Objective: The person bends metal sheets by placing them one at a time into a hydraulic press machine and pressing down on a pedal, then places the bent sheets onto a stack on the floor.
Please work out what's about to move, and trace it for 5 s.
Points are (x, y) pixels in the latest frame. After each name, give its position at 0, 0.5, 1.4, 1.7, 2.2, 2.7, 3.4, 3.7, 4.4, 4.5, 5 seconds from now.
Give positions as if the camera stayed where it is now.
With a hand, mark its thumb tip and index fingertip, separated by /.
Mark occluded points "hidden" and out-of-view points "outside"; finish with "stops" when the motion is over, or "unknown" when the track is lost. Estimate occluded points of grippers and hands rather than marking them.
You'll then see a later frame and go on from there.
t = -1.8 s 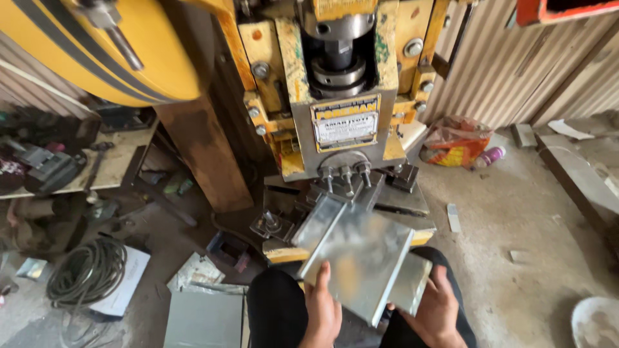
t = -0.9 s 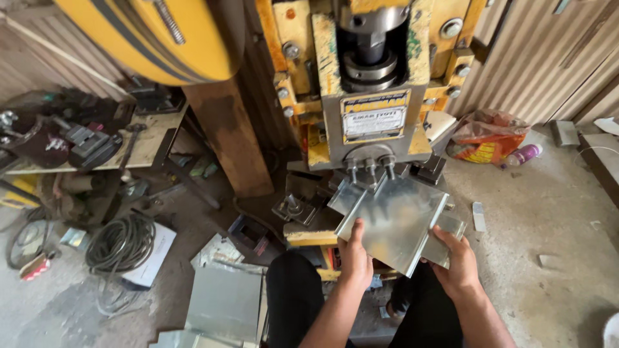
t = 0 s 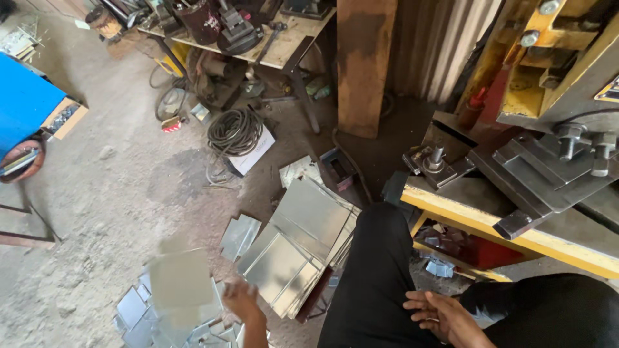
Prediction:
galvanized metal sheet: (277, 270) (277, 270) (282, 263) (290, 255) (357, 195) (583, 253) outside outside (607, 274) (593, 263) outside
left hand: (236, 276)/(229, 279) (269, 280)/(251, 292) (308, 251)/(279, 241) (298, 251)/(273, 236) (308, 210)/(303, 205) (539, 309)/(562, 271) (486, 271)/(519, 240) (488, 280)/(536, 249) (465, 239)/(456, 229) (461, 240)/(439, 238) (506, 213)/(482, 199)
right hand: (427, 287)/(411, 296) (447, 288)/(426, 292) (445, 285)/(425, 286) (441, 284)/(422, 286) (440, 283)/(426, 278) (531, 302)/(509, 289) (590, 243)/(574, 234) (604, 245)/(581, 233) outside/(563, 236) outside/(583, 257) outside/(596, 254)

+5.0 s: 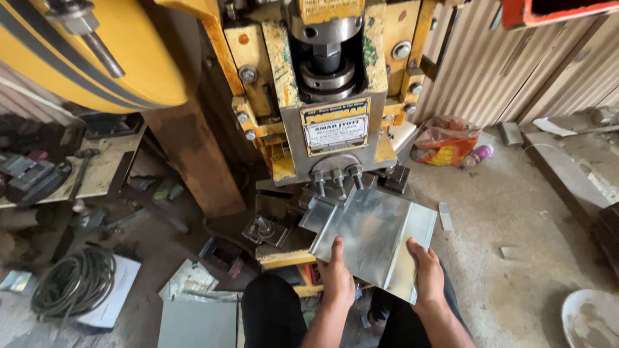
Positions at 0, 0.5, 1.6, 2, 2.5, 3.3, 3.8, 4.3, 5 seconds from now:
galvanized metal sheet: (369, 237) (373, 244) (346, 230) (344, 231) (358, 280) (368, 232) (347, 253) outside outside
left hand: (338, 237)/(325, 231) (317, 260)/(333, 242) (309, 255)/(312, 238) (307, 257)/(313, 239) (307, 274)/(315, 261) (339, 237)/(328, 235) (313, 252)/(307, 245) outside outside
right hand: (413, 238)/(404, 236) (415, 251)/(404, 246) (380, 224)/(372, 223) (378, 228)/(369, 226) (392, 233)/(370, 247) (418, 233)/(406, 233) (411, 261)/(375, 257) (332, 324)/(322, 326) (351, 310)/(344, 319)

